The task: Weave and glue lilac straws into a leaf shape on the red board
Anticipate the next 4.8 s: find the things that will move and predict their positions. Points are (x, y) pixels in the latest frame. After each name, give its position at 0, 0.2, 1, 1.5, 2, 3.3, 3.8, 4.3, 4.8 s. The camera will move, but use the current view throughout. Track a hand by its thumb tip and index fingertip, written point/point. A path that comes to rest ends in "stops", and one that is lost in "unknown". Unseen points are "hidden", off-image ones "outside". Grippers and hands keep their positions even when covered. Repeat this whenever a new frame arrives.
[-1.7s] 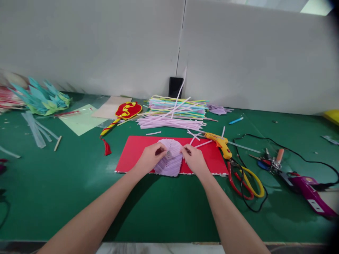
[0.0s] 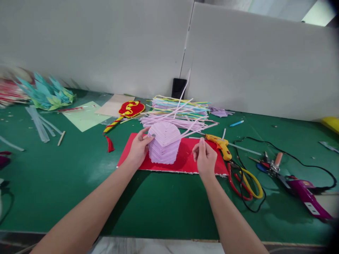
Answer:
lilac woven pipe-cleaner leaf: (165, 143) (167, 145) (169, 144) (170, 147) (177, 143) (177, 143) (169, 147) stops
left hand: (155, 136)/(152, 127) (158, 137)/(154, 129) (168, 147)/(166, 142) (170, 149)/(168, 144) (156, 136)/(156, 135) (149, 131)/(153, 135) (169, 149)/(168, 144) stops
right hand: (201, 140)/(192, 151) (188, 140)/(184, 149) (184, 142)/(182, 146) (183, 143)/(181, 148) (191, 140)/(189, 146) (191, 140)/(190, 146) (185, 143)/(184, 151) (186, 141)/(184, 149) (184, 144)/(183, 150)

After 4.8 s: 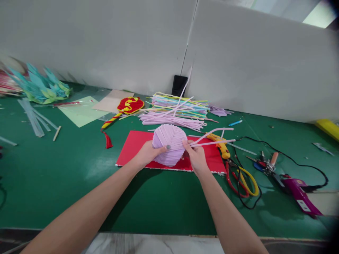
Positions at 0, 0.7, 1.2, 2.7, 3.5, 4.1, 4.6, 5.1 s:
yellow hot glue gun: (220, 142) (220, 142) (220, 142) (220, 142) (220, 142) (219, 140) (237, 132) (206, 136)
left hand: (170, 147)/(168, 143) (167, 143)/(165, 140) (166, 140)/(164, 139) (160, 140)/(156, 151) (173, 158)/(172, 145) (173, 158)/(172, 144) (176, 159)/(179, 151) (182, 158)/(177, 153)
right hand: (184, 142)/(182, 148) (184, 141)/(182, 147) (183, 142)/(182, 148) (186, 143)/(188, 132) (180, 131)/(176, 127) (218, 140)/(222, 145) (236, 136)/(236, 140) (204, 141)/(210, 141)

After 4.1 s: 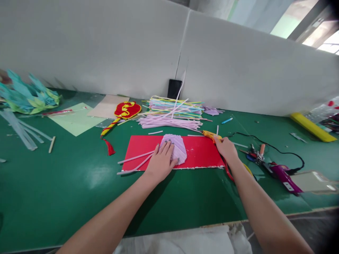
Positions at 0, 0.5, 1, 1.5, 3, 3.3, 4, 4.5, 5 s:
yellow hot glue gun: (216, 138) (231, 129) (205, 135) (204, 136) (196, 138) stops
left hand: (176, 158)/(174, 145) (180, 158)/(182, 151) (185, 157)/(180, 153) (186, 155)/(181, 152) (171, 140)/(174, 153) stops
right hand: (215, 137)/(218, 142) (231, 132)/(230, 136) (203, 140)/(209, 139) (204, 141)/(207, 140) (196, 148)/(199, 142) (195, 148)/(197, 141) stops

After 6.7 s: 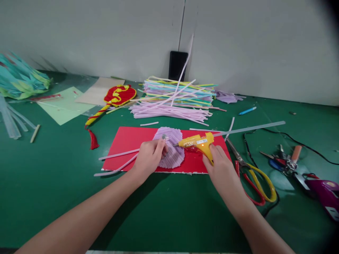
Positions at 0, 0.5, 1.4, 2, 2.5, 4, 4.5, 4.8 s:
yellow hot glue gun: (200, 142) (203, 143) (201, 143) (202, 144) (204, 146) (213, 155) (214, 151) (209, 149)
right hand: (206, 154)/(206, 145) (197, 156)/(209, 147) (203, 157)/(206, 145) (206, 157)/(206, 147) (208, 160)/(209, 149) (216, 170)/(218, 160) (204, 164)/(219, 160) (210, 163)/(214, 156)

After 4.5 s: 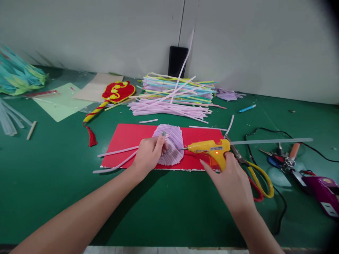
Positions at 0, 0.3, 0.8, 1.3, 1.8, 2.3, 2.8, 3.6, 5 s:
yellow hot glue gun: (213, 148) (209, 146) (208, 147) (209, 148) (212, 151) (239, 143) (232, 135) stops
left hand: (164, 135)/(166, 151) (164, 135)/(166, 151) (164, 135)/(166, 151) (164, 135)/(166, 151) (164, 135)/(166, 151) (167, 138)/(166, 152) (177, 155)/(170, 157) (166, 145)/(168, 137) (166, 146)/(171, 138)
right hand: (204, 161)/(218, 157) (209, 160)/(214, 153) (212, 160)/(213, 153) (213, 162)/(214, 154) (217, 165)/(217, 156) (230, 154)/(238, 154) (223, 137)/(227, 135) (180, 155)/(177, 149) (185, 153)/(178, 149)

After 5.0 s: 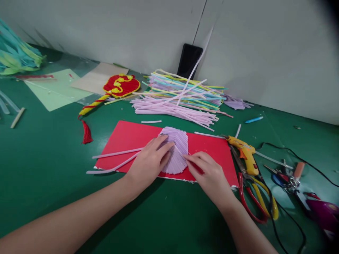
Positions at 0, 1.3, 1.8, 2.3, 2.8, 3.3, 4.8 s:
left hand: (169, 152)/(175, 144) (173, 162)/(173, 145) (175, 166)/(175, 147) (175, 166)/(175, 148) (175, 165)/(175, 148) (175, 164)/(175, 149) (173, 158)/(173, 144)

